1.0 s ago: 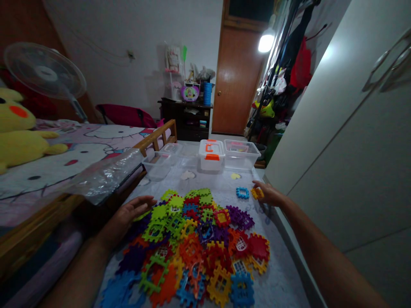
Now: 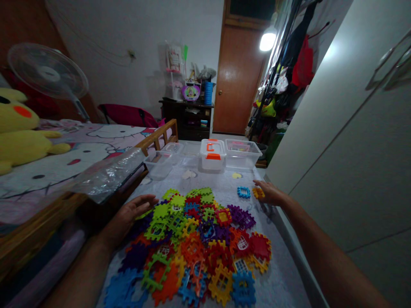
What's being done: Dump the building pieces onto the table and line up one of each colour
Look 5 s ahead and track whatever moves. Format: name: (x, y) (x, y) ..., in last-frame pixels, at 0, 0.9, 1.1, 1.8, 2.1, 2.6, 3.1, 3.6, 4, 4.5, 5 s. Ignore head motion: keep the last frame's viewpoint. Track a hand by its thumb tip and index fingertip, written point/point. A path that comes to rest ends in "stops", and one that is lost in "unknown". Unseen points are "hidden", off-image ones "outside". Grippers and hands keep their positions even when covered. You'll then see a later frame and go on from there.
green square building piece: (207, 196) hidden hidden (208, 214) (210, 210) (205, 213) (227, 188) (223, 195) (223, 195) (222, 193) (228, 181)
left hand: (150, 202)/(154, 199) (160, 206)/(161, 199) (162, 210)/(166, 203) (158, 206)/(161, 201) stops
right hand: (259, 198)/(251, 182) (203, 192)/(201, 183) (193, 199)/(191, 193) (213, 224)/(206, 210) (219, 216)/(210, 204) (203, 224)/(204, 208) (228, 197)/(221, 179) (232, 191)/(225, 181) (237, 209)/(233, 207) (222, 198)/(222, 191) (229, 187)/(226, 179)

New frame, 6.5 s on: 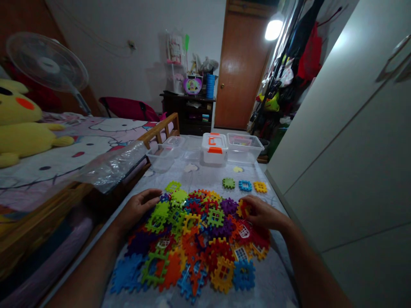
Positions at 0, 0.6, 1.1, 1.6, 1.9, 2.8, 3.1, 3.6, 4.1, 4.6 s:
purple square window piece: (229, 206) (229, 206) (229, 206) (229, 206) (229, 206) (229, 206) (229, 206) (229, 206) (231, 204) (239, 200)
red square frame piece: (246, 209) (252, 205) (250, 207) (253, 208) (253, 206) (260, 205) (265, 211) (265, 212) (265, 214) hidden
right hand: (249, 218)/(240, 206) (250, 203)/(247, 202) (250, 214)/(244, 206) (248, 200)/(249, 203) (247, 210)/(245, 206) (258, 203)/(257, 202) (267, 204)/(262, 204) (238, 206)/(235, 198) (232, 213)/(227, 198) (241, 195)/(242, 196)

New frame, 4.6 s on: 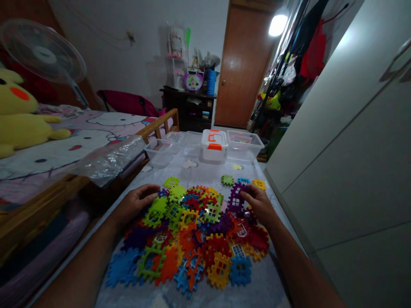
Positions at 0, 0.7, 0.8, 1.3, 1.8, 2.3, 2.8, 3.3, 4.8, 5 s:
purple square window piece: (238, 197) (241, 201) (240, 205) (241, 206) (238, 200) (237, 199) (233, 184) (212, 177) stops
right hand: (240, 192)/(240, 193) (244, 194)/(243, 189) (242, 197)/(240, 195) (243, 213)/(237, 195) (238, 206)/(237, 189) (237, 205)/(237, 188) (232, 191)/(231, 175) (213, 184)/(210, 170) (215, 183)/(211, 173) (215, 190)/(210, 186)

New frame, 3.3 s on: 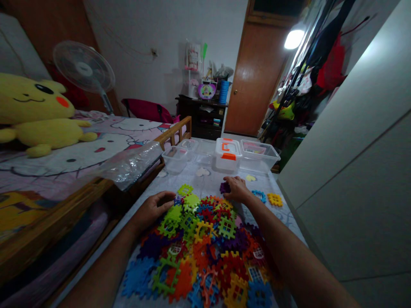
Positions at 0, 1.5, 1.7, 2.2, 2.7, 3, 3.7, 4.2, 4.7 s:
right hand: (226, 195)/(223, 180) (229, 194)/(225, 183) (230, 202)/(224, 197) (223, 209)/(214, 203) (237, 216)/(230, 220) (238, 213)/(232, 210) (241, 211)/(237, 207) (250, 207)/(244, 205) (270, 226)/(271, 220)

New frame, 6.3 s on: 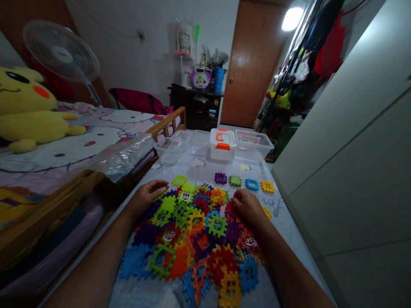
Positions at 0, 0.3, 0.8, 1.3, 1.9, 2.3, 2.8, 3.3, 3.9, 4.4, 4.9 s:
red square frame piece: (232, 208) (234, 207) (235, 208) (232, 207) (231, 207) (239, 202) (204, 175) stops
right hand: (235, 199)/(234, 201) (236, 195)/(234, 196) (234, 208)/(234, 200) (234, 213)/(235, 208) (231, 212)/(234, 208) (238, 206)/(239, 201) (204, 180)/(205, 173) (204, 183)/(205, 176) (205, 184)/(203, 174) (238, 187)/(235, 178) (255, 209)/(256, 208)

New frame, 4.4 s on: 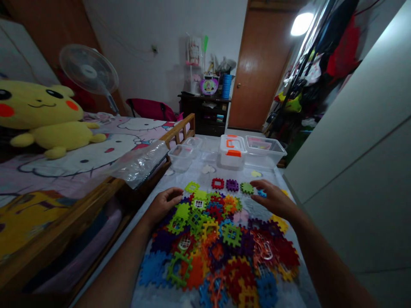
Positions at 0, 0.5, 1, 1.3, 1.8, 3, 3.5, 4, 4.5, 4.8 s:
purple square frame piece: (256, 226) (256, 226) (256, 226) (256, 226) (262, 204) (264, 213) (266, 212) (251, 213) (252, 214) (247, 190)
right hand: (252, 196)/(248, 186) (271, 219)/(271, 218) (275, 225)/(269, 223) (274, 220)/(270, 221) (269, 207)/(267, 203) (272, 216)/(263, 199) (269, 220)/(259, 201) (260, 224)/(244, 204) (258, 226)/(248, 211) (248, 199)/(245, 188)

